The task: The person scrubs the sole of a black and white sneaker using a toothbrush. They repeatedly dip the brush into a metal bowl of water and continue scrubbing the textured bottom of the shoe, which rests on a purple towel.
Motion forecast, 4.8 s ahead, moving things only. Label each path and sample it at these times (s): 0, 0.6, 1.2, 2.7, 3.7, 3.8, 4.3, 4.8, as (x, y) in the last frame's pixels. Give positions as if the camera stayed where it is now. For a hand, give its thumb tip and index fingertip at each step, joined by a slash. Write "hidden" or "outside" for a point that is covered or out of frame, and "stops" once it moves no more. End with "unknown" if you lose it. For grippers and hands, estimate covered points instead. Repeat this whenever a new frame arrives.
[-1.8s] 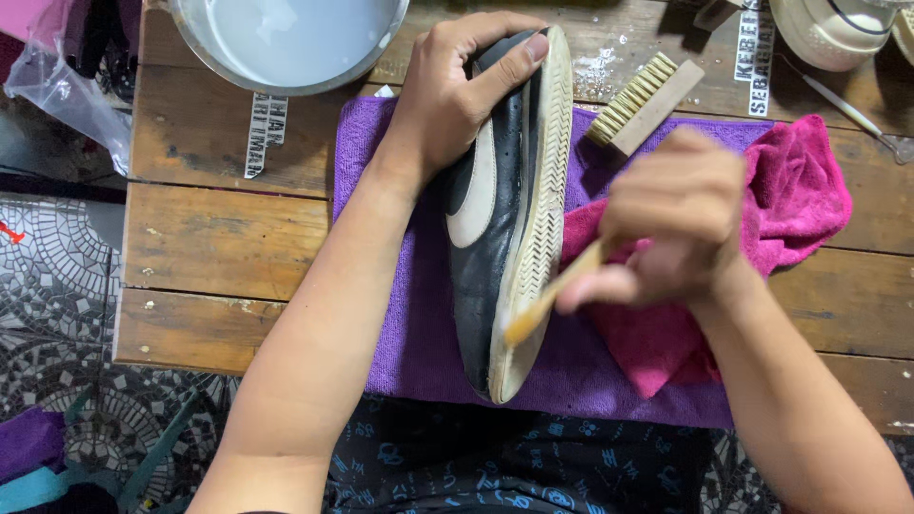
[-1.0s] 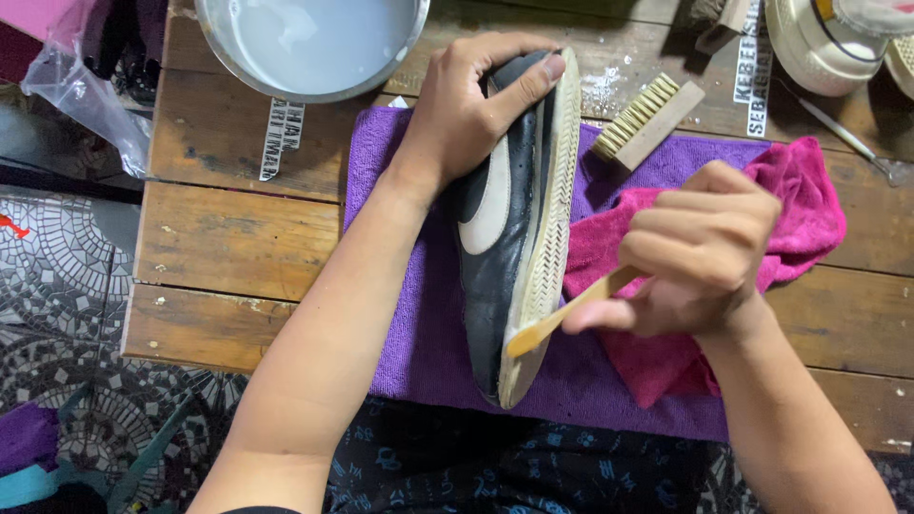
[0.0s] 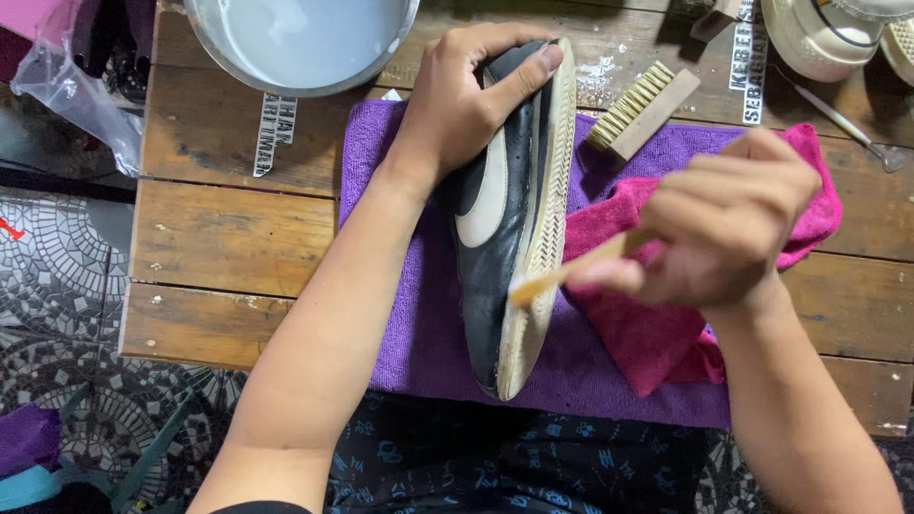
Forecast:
wooden toothbrush: (593, 258) (589, 289) (592, 264) (632, 149) (633, 138) (627, 121) (625, 179) (628, 127)
right hand: (569, 289)/(654, 252) (566, 319)/(653, 285) (565, 281)/(642, 260) (606, 152)/(669, 175) (614, 128)/(677, 181) (610, 107)/(691, 171) (604, 165)/(677, 216) (613, 114)/(679, 176)

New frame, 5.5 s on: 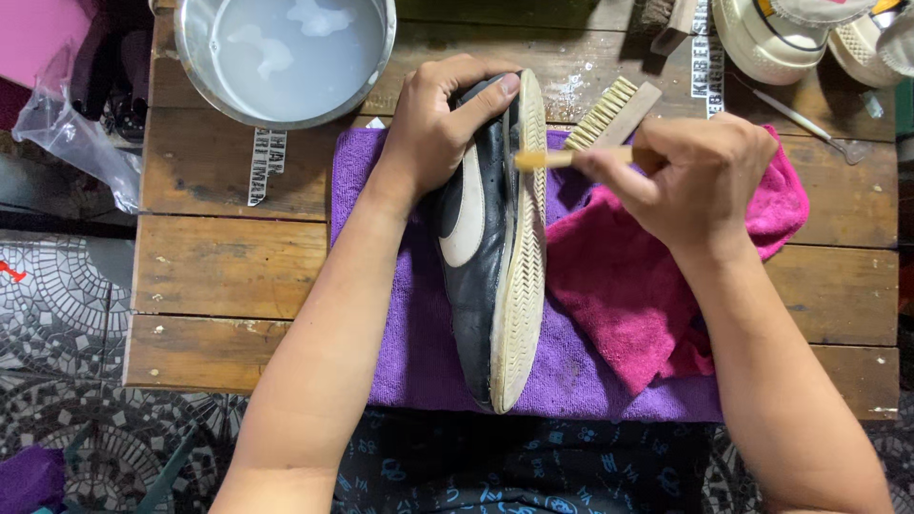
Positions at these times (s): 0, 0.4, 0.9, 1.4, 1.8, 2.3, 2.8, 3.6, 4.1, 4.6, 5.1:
black and white sneaker: (494, 244) (493, 243) (496, 240) (493, 243) (493, 247) (490, 252) (487, 257) (513, 273) (490, 299) (499, 302) (495, 293)
wooden toothbrush: (597, 156) (602, 174) (600, 196) (611, 189) (594, 219) (595, 188) (593, 200) (651, 179) (641, 175) (630, 162) (617, 190)
left hand: (513, 84)/(526, 78) (514, 82)/(527, 75) (510, 83)/(528, 74) (506, 86)/(527, 82) (502, 94)/(538, 82) (503, 61)/(545, 94) (511, 71)/(547, 98) (518, 75)/(573, 126) (481, 83)/(547, 128) (549, 108)/(579, 145) (548, 108)/(566, 147)
right hand: (583, 140)/(644, 180) (592, 178)/(643, 194) (575, 196)/(652, 210) (589, 188)/(637, 193) (569, 237)/(628, 211) (577, 173)/(635, 187) (577, 215)/(620, 201) (658, 166)/(652, 215) (646, 165)/(659, 203) (620, 155)/(633, 187) (604, 187)/(628, 212)

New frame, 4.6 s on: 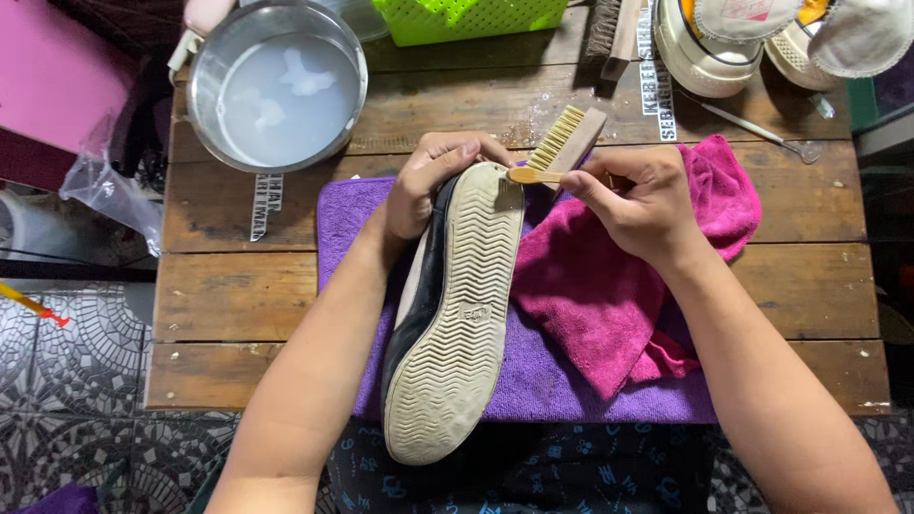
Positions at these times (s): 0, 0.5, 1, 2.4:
wooden toothbrush: (574, 178) (570, 204) (575, 185) (557, 207)
right hand: (563, 173)/(581, 201) (555, 202)/(582, 223) (564, 176)/(589, 208) (540, 198)/(579, 225)

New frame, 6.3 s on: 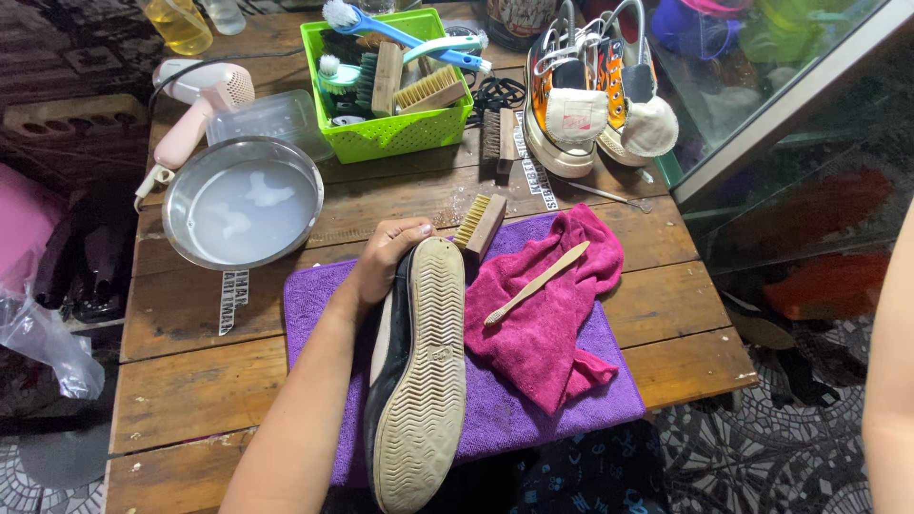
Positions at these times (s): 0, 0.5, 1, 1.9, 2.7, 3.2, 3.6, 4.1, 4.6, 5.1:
black and white sneaker: (418, 368) (420, 370) (420, 369) (420, 369) (418, 371) (418, 367) (414, 363) (413, 352) stops
wooden toothbrush: (538, 283) (538, 283) (538, 283) (538, 283) (538, 283) (526, 294) (488, 232) (472, 265) (479, 283) (488, 252)
left hand: (429, 225)/(439, 242) (430, 224)/(438, 240) (430, 224)/(436, 244) (430, 225)/(436, 244) (427, 231)/(423, 255) (418, 228)/(423, 253) stops

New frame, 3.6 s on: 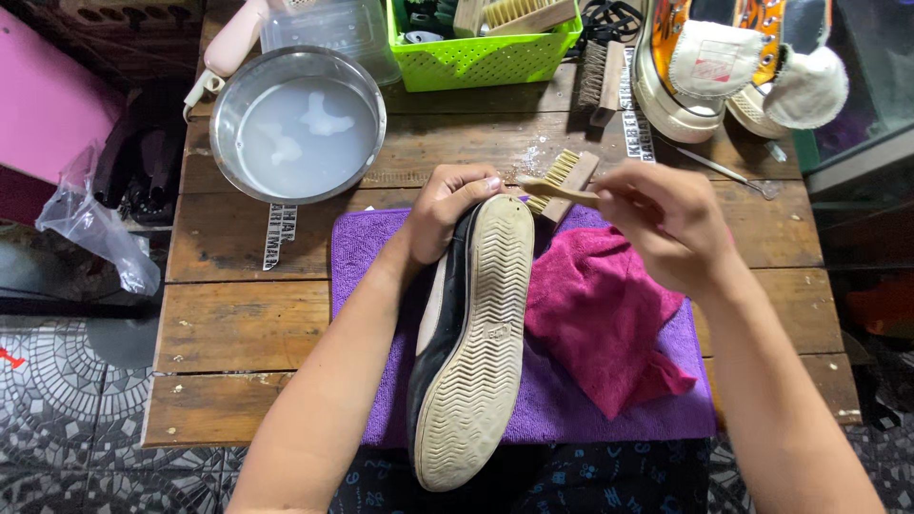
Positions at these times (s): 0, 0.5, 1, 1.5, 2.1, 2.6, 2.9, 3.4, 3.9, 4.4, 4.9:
wooden toothbrush: (583, 197) (554, 233) (559, 256) (573, 219) (563, 231) (550, 282) (549, 293) (535, 302) (563, 260) (542, 305) (529, 303)
right hand: (597, 202)/(593, 200) (563, 225)/(588, 225) (563, 254)/(584, 246) (571, 226)/(595, 224) (559, 239)/(577, 229) (544, 277)/(566, 265) (540, 291)/(561, 278) (533, 297)/(561, 289) (549, 274)/(583, 250) (528, 320)/(566, 288) (519, 318)/(559, 286)

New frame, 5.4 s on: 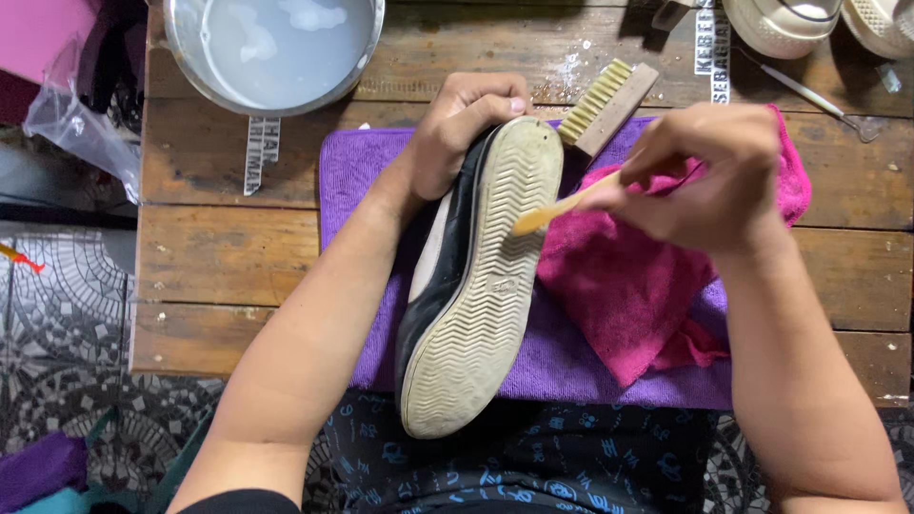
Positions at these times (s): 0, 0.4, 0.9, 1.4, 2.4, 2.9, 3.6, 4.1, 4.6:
black and white sneaker: (477, 276) (475, 277) (479, 272) (477, 277) (481, 280) (480, 283) (497, 276) (474, 283) (474, 285)
wooden toothbrush: (588, 196) (582, 193) (581, 195) (614, 164) (365, 19) (399, 12) (402, 24) outside (694, 59)
left hand: (522, 102)/(509, 130) (519, 103)/(511, 130) (521, 102)/(514, 129) (525, 102)/(511, 129) (515, 104)/(526, 135) (517, 102)/(503, 131) (524, 94)/(548, 93) (522, 103)/(512, 132) (519, 102)/(508, 130)
right hand: (566, 220)/(623, 192) (559, 217)/(613, 187) (559, 218)/(613, 198) (598, 173)/(657, 154) (391, 18)/(374, 10) (432, 19)/(408, 3) (420, 21)/(407, 20) outside (734, 30)/(677, 82)

